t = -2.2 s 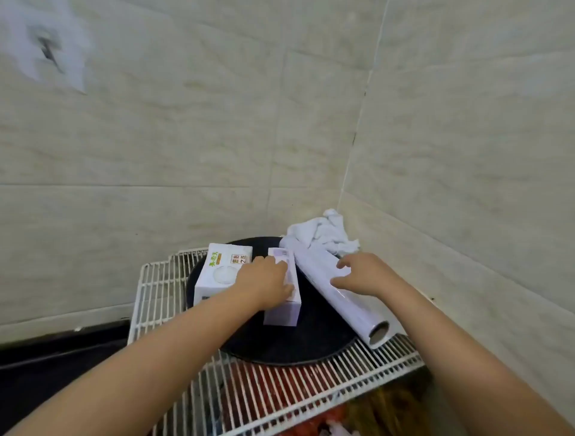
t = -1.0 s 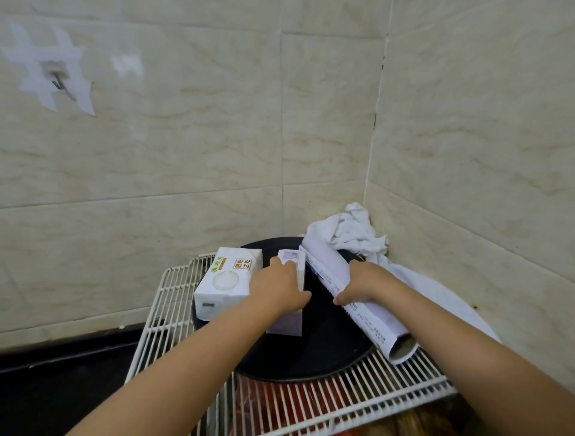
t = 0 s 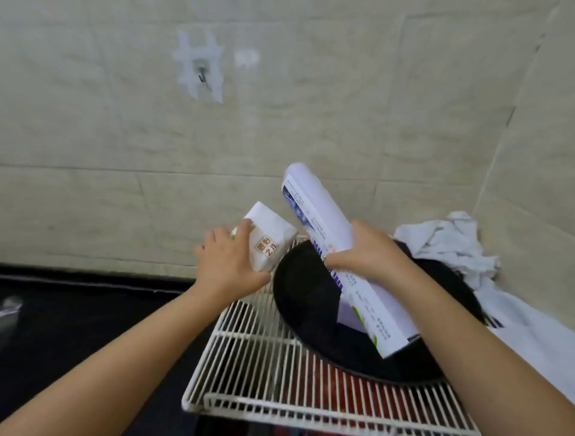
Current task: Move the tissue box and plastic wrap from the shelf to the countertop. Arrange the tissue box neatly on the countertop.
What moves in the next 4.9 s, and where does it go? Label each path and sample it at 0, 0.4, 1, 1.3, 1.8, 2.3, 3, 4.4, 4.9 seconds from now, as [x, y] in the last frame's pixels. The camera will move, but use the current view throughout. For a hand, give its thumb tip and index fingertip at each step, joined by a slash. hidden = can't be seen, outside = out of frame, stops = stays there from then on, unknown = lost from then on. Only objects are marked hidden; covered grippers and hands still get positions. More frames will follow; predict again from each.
full white tissue pack: [265, 236] [42, 308] outside outside [38, 337] [22, 335] [31, 336] stops
thick plastic wrap roll: [346, 252] [151, 308] [19, 410] [68, 377] [97, 361] [84, 355] [89, 359] stops
white printed paper sleeve: [346, 270] [143, 331] [9, 432] [60, 392] [91, 370] [96, 348] [104, 358] stops
purple and white cardboard box: [350, 313] [350, 313] [350, 313] [350, 313] [350, 313] [350, 313] [350, 313] [367, 292] [314, 285]
left hand: [272, 267]/[245, 219] [27, 361]/[2, 297] outside outside [33, 344]/[21, 324] [24, 343]/[34, 329] [69, 384]/[112, 343] [376, 304]/[350, 298] [299, 304]/[282, 289]
right hand: [323, 263]/[338, 242] [101, 337]/[137, 298] outside/[4, 402] [20, 398]/[60, 368] [59, 367]/[91, 347] [38, 364]/[72, 341] outside [418, 290]/[428, 275] [351, 277]/[350, 274]

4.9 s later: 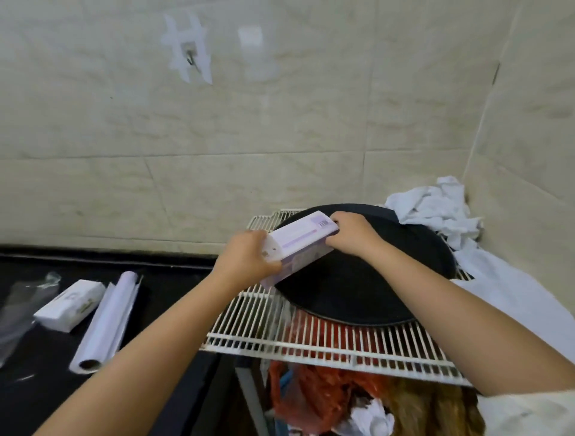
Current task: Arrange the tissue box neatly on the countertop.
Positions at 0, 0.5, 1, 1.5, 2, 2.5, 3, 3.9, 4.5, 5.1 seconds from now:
full white tissue pack: [70, 304] [70, 304] [70, 304] [70, 304] [70, 304] [70, 304] [64, 303] outside outside outside
purple and white cardboard box: [296, 245] [1, 351] outside outside outside [6, 401] [9, 401] [9, 401] hidden hidden
left hand: [279, 260]/[266, 248] outside outside outside outside outside outside outside outside outside
right hand: [329, 236]/[330, 235] [42, 335]/[39, 325] outside outside outside outside [32, 306]/[65, 295] outside outside outside

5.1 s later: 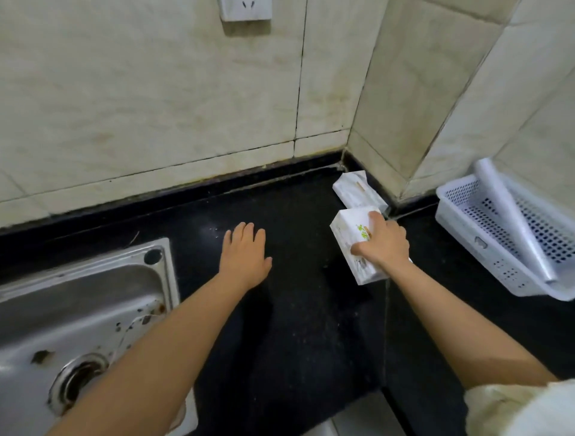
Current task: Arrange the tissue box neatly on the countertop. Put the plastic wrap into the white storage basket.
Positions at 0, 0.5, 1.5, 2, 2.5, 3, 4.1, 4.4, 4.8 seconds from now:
full white tissue pack: [361, 243] [414, 236] [388, 229] [355, 191] [357, 186] [361, 192] stops
opened flat tissue pack: [359, 191] [359, 191] [326, 202] stops
left hand: [271, 254]/[261, 222] [344, 234]/[339, 209] [315, 211]/[310, 217] [329, 212]/[325, 218] [335, 216]/[325, 212] [441, 363]/[444, 329] unknown
right hand: [349, 250]/[369, 221] [403, 238]/[429, 211] [381, 223]/[398, 199] [350, 193]/[363, 175] [359, 196]/[368, 180] [493, 383]/[517, 365] unknown

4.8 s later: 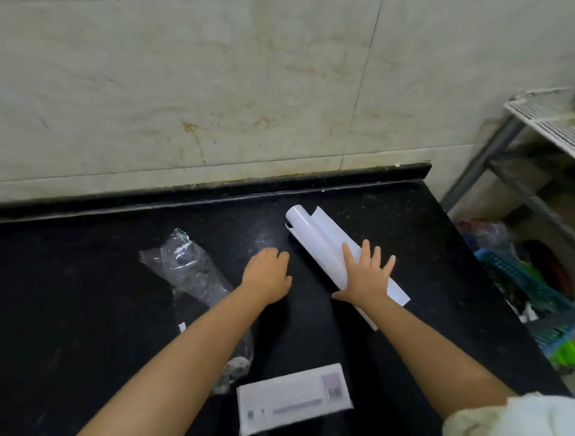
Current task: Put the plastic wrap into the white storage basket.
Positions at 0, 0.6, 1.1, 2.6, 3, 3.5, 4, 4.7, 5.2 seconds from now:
thick plastic wrap roll: [332, 261] [320, 246] outside outside outside outside outside outside outside
white printed paper sleeve: [349, 256] [320, 252] [26, 370] outside outside stops
left hand: [290, 273]/[282, 255] [236, 284]/[223, 271] outside outside outside outside outside outside outside
right hand: [330, 295]/[346, 241] [319, 274]/[337, 256] [20, 417]/[49, 371] outside outside outside outside outside outside

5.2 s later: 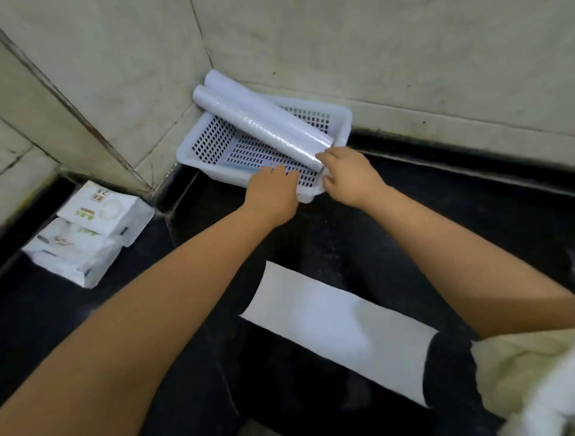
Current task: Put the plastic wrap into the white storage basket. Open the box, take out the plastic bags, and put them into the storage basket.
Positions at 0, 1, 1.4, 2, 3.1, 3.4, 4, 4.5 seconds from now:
left hand: [291, 189]/[286, 179] outside outside outside outside/[341, 377] [305, 393]/[315, 404] outside/[300, 380] outside/[296, 388]
right hand: [326, 175]/[321, 158] outside outside outside outside outside outside/[331, 346] [388, 428]/[391, 421]

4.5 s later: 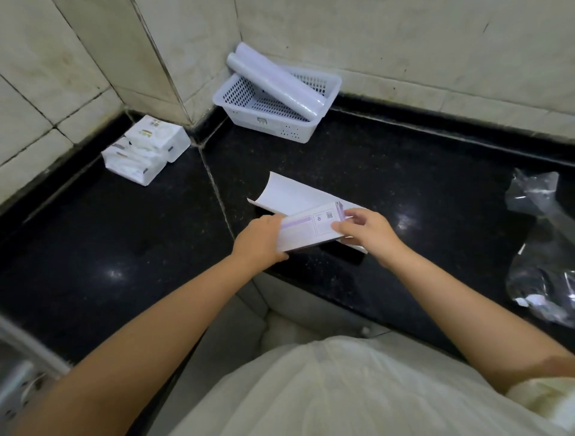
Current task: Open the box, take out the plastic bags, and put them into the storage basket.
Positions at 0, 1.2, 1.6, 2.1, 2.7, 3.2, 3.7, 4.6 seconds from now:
purple and white cardboard box: [307, 227] [305, 242] [300, 239] [308, 239] [310, 242] [234, 225] [159, 239] hidden
folded bundle of clear plastic bags: hidden [333, 234] [326, 229] [332, 225] [339, 226] [310, 207] [245, 200] [297, 86]
left hand: [287, 255]/[282, 223] [287, 270]/[279, 241] [285, 271]/[277, 239] [290, 269]/[280, 240] [292, 269]/[280, 244] [213, 248]/[196, 231] [220, 224]/[195, 181] [255, 101]/[259, 100]
right hand: [330, 226]/[332, 220] [342, 238]/[336, 222] [326, 230]/[329, 212] [328, 232]/[330, 226] [334, 233]/[324, 230] [338, 208]/[347, 212] [272, 198]/[273, 200] [313, 90]/[312, 85]

